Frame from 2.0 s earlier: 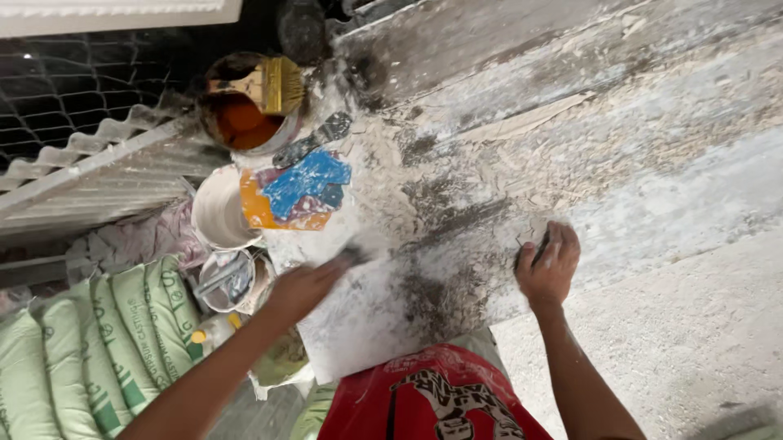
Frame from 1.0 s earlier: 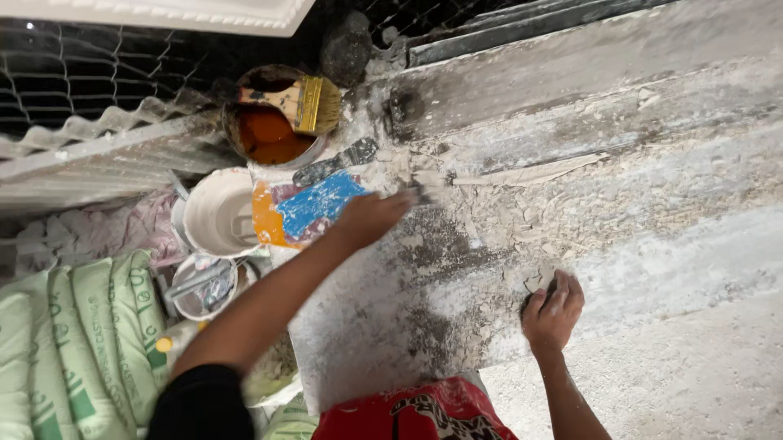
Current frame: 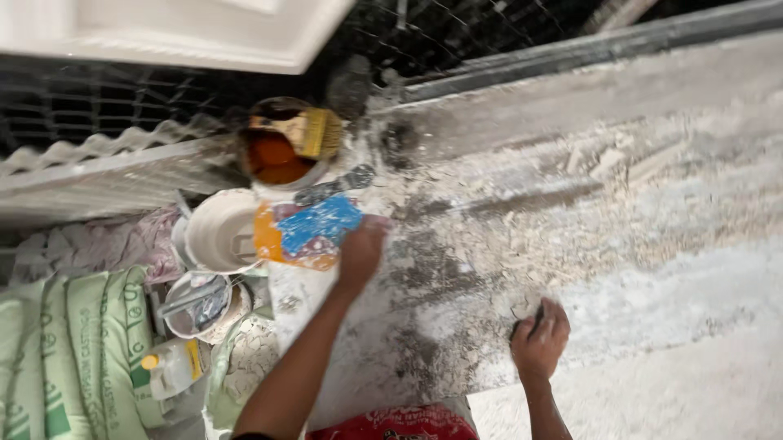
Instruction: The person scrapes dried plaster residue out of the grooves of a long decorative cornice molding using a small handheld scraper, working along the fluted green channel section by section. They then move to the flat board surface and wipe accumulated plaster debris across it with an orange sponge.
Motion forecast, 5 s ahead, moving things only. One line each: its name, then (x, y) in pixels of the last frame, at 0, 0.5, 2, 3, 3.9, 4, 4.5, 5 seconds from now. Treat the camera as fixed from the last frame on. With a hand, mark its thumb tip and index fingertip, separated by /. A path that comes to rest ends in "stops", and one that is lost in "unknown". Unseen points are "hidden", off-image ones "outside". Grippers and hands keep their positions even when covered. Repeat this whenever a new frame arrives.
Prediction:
orange plastic scraper: (286, 240) (297, 234) (449, 198) (364, 228) (509, 189) (540, 188) (417, 293) (329, 369)
small dark purple scraper: (435, 209) (293, 209) stops
pile of dried plaster debris: (526, 232) (526, 232) (526, 232) (526, 232) (565, 217) (588, 202) (590, 217) (590, 217)
left hand: (384, 220)/(387, 222) (267, 227)/(269, 246) (438, 216)/(433, 212) (363, 213)/(347, 204) (516, 174)/(495, 168) (543, 170)/(527, 147) (420, 286)/(413, 273) (329, 359)/(321, 350)
right hand: (531, 318)/(544, 298) (386, 257)/(386, 235) (569, 228)/(555, 221) (623, 232)/(625, 214) (633, 262)/(637, 246) (629, 258)/(632, 240) (624, 307)/(634, 294) (675, 335)/(675, 323)

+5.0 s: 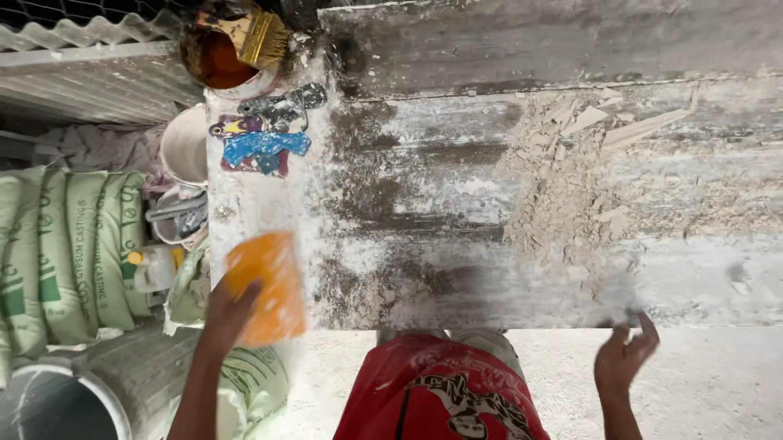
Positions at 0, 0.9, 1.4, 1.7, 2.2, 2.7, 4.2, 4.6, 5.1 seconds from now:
orange plastic scraper: (266, 288) (585, 239) (527, 275) (664, 242) (621, 203) (490, 163) (673, 140) outside (586, 301)
pile of dried plaster debris: (565, 183) (563, 172) (566, 166) (566, 166) (636, 172) (709, 180) (709, 180) outside outside
left hand: (263, 278)/(261, 270) (549, 232)/(542, 208) (527, 266)/(518, 251) (654, 243)/(647, 228) (611, 208)/(603, 200) (490, 141)/(483, 139) (680, 143)/(669, 124) outside (584, 296)/(572, 287)
right hand: (627, 323)/(634, 311) (667, 291)/(625, 293) (703, 355)/(686, 348) (685, 307)/(665, 310) (696, 251)/(712, 237) (696, 251)/(720, 232) outside outside outside

